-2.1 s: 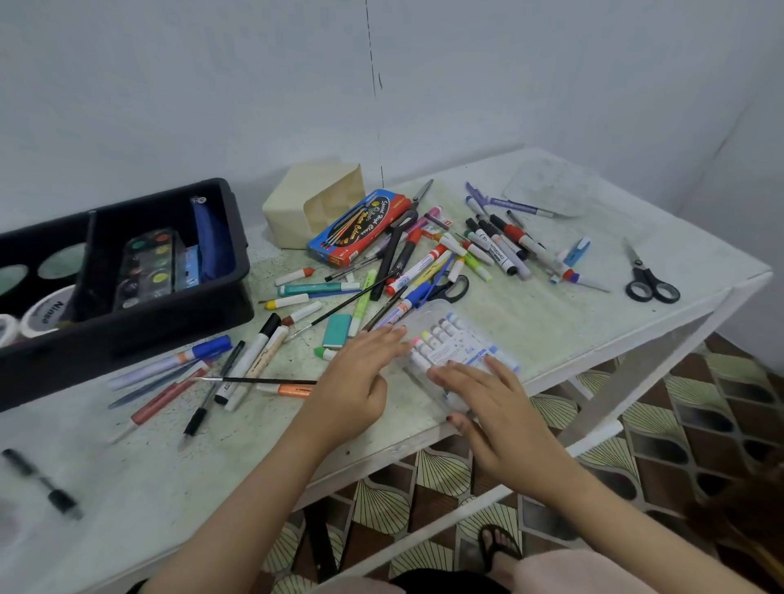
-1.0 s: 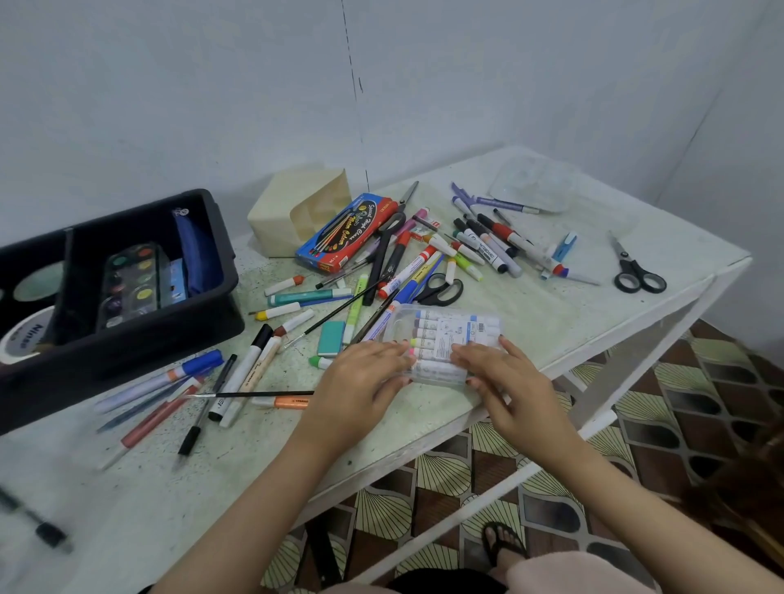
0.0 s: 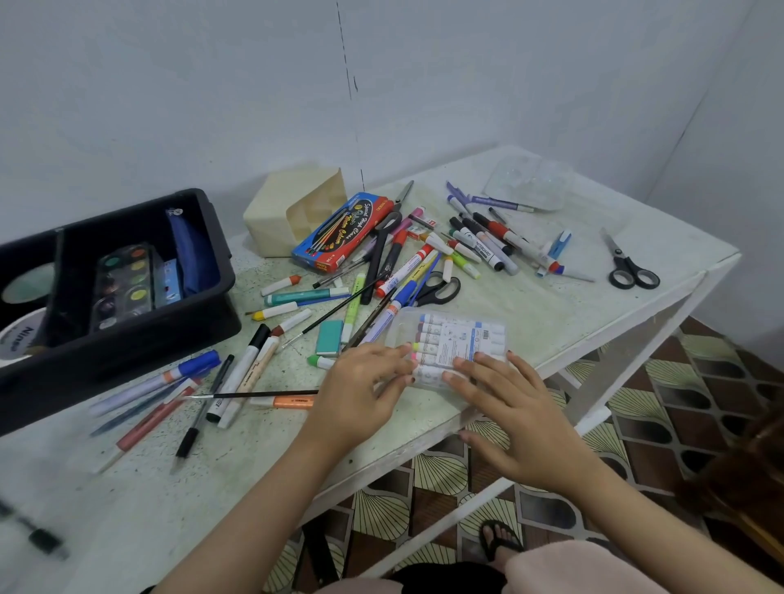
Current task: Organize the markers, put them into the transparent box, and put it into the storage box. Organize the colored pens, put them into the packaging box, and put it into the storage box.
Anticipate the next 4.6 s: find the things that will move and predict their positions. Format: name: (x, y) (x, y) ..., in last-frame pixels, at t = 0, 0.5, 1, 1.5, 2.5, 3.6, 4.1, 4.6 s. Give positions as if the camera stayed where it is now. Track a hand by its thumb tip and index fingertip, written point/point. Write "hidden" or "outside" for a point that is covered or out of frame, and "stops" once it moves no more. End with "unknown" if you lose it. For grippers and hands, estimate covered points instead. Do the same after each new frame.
transparent marker case: (447, 348) (446, 367) (405, 313) (341, 318) (110, 277) (123, 287) stops
left hand: (410, 377)/(417, 360) (401, 378)/(408, 347) (372, 347)/(344, 292) (311, 347)/(279, 294) (48, 361)/(37, 333) (52, 351)/(46, 335) (319, 307)/(323, 288) (392, 303)/(375, 284)
right hand: (459, 426)/(447, 371) (478, 397)/(451, 376) (458, 318)/(454, 284) (380, 323)/(375, 287) (126, 255)/(138, 242) (141, 269)/(143, 258) (381, 259)/(364, 248) (557, 224)/(552, 212)

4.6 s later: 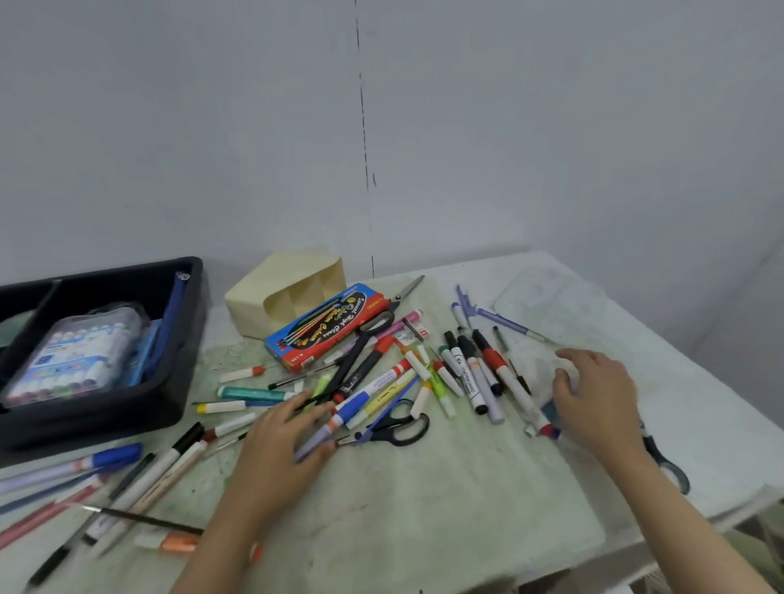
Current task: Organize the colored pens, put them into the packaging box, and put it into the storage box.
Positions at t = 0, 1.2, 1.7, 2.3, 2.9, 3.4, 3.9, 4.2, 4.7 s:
clear ridged crayon tray: (595, 345) (447, 465) (423, 513) (429, 495) stops
indigo-tipped white crayon: (576, 449) (576, 449) (576, 449) (576, 449) (571, 447) (520, 454) (488, 473) stops
yellow-orange-tipped crayon: (421, 398) (421, 398) (421, 398) (421, 398) (422, 395) (429, 410) (467, 473) (467, 475) (470, 479)
left hand: (334, 439)/(332, 403) (433, 522)/(414, 435) (401, 571)/(390, 514) (389, 542)/(381, 490) (431, 397)/(422, 384) (430, 416)/(446, 383) (487, 475)/(475, 434) stops
right hand: (563, 373)/(561, 355) (479, 503)/(444, 430) (467, 548)/(431, 467) (493, 475)/(469, 439) (571, 456)/(555, 416) (514, 455)/(505, 429) (476, 454)/(467, 428) (483, 464)/(471, 439) (482, 464)/(469, 445)

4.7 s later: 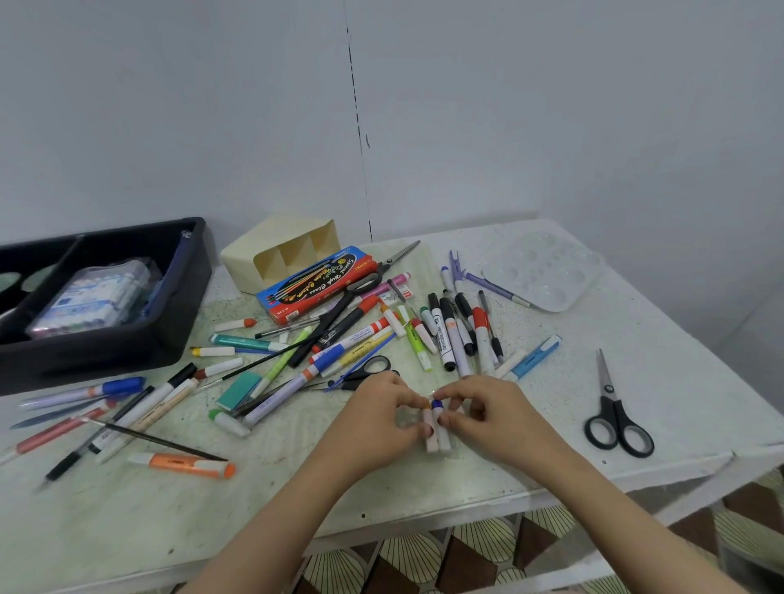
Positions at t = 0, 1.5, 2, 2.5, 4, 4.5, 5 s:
red-tipped crayon: (423, 334) (423, 334) (422, 335) (421, 332) (417, 436) stops
ochre-tipped crayon: (393, 321) (393, 321) (393, 321) (387, 325) (398, 438) (402, 434) (402, 431)
left hand: (436, 418)/(436, 389) (396, 392)/(404, 392) (392, 344)/(394, 326) (392, 330)/(392, 310) (409, 467)/(405, 401) (417, 444)/(409, 395) (416, 444)/(407, 397)
right hand: (436, 413)/(426, 395) (423, 426)/(411, 394) (429, 314)/(424, 309) (418, 322)/(423, 323) (405, 434)/(394, 398) (406, 432)/(394, 397) (415, 433)/(403, 394)

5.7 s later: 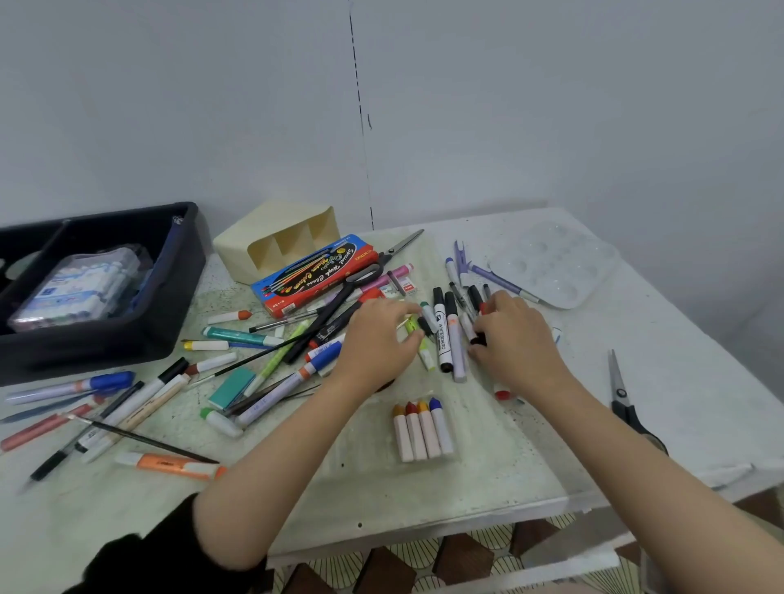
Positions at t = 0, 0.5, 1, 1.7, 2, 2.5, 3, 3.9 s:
dark green-tipped crayon: (429, 315) (430, 316) (415, 321) (371, 442) (368, 444) (367, 445) (370, 445) (380, 450)
black-tipped crayon: hidden (478, 332) (453, 377) (396, 434) (390, 437) stops
left hand: (422, 327)/(422, 305) (439, 323)/(433, 286) (430, 338)/(418, 277) (381, 472)/(388, 393) (381, 473)/(379, 398) (380, 472)/(374, 401) (381, 471)/(375, 399) (384, 457)/(384, 420)
right hand: (473, 333)/(482, 332) (491, 322)/(485, 317) (457, 355)/(459, 347) (375, 407)/(387, 401) (379, 422)/(366, 395) (378, 446)/(369, 402) (378, 451)/(372, 404) (386, 460)/(375, 406)

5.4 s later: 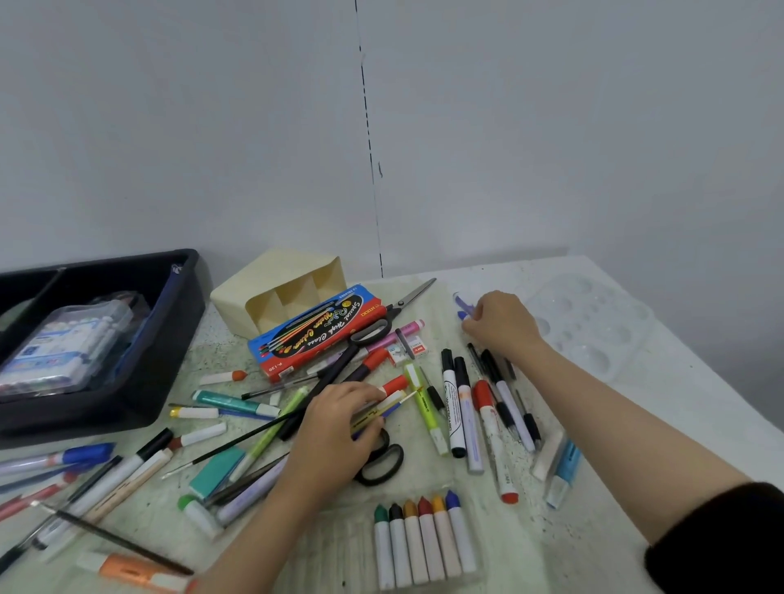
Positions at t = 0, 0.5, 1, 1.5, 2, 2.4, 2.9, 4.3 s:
blue-tipped white crayon: (468, 318) (504, 400) (511, 494) (474, 517) (443, 513) (452, 520) (424, 526) (359, 552)
brown-tipped crayon: (198, 435) (198, 435) (198, 435) (198, 435) (198, 435) (198, 435) hidden (278, 472)
left hand: (380, 418)/(388, 394) (343, 397)/(351, 379) (322, 402)/(328, 383) (289, 493)/(291, 478) (248, 409)/(260, 401) (283, 383)/(271, 391) (249, 405)/(250, 412) (262, 461)/(279, 442)
right hand: (470, 317)/(485, 329) (502, 388)/(504, 366) (503, 478)/(498, 453) (470, 498)/(462, 473) (439, 491)/(431, 469) (445, 498)/(438, 474) (421, 501)/(412, 479) (357, 529)/(348, 508)

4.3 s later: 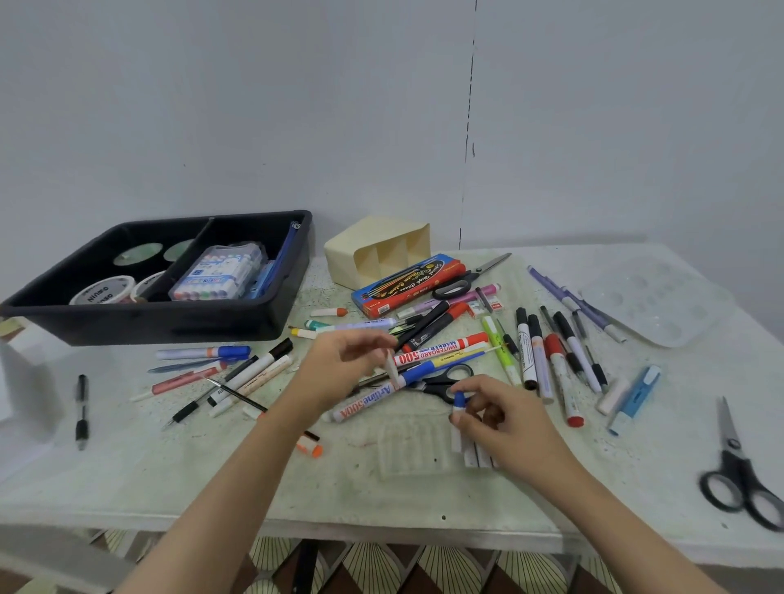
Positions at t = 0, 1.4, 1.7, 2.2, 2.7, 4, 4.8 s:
blue-tipped white crayon: (458, 420) (457, 449) (456, 448) (457, 450) (458, 444) hidden hidden
brown-tipped crayon: (391, 366) (438, 448) (441, 449) (444, 451) (445, 446) hidden hidden
white crayon: (612, 396) (612, 396) (612, 396) (612, 396) (619, 411) (431, 442) (431, 446)
left hand: (382, 354)/(397, 341) (447, 419)/(443, 413) (437, 434)/(451, 406) (450, 444)/(450, 408) (427, 482)/(411, 408) (417, 478)/(402, 405) (416, 473)/(399, 403)
right hand: (451, 413)/(447, 395) (447, 449)/(443, 413) (448, 446)/(442, 410) (447, 446)/(441, 411) (616, 390)/(623, 377) (419, 418)/(430, 406) (413, 443)/(418, 410)

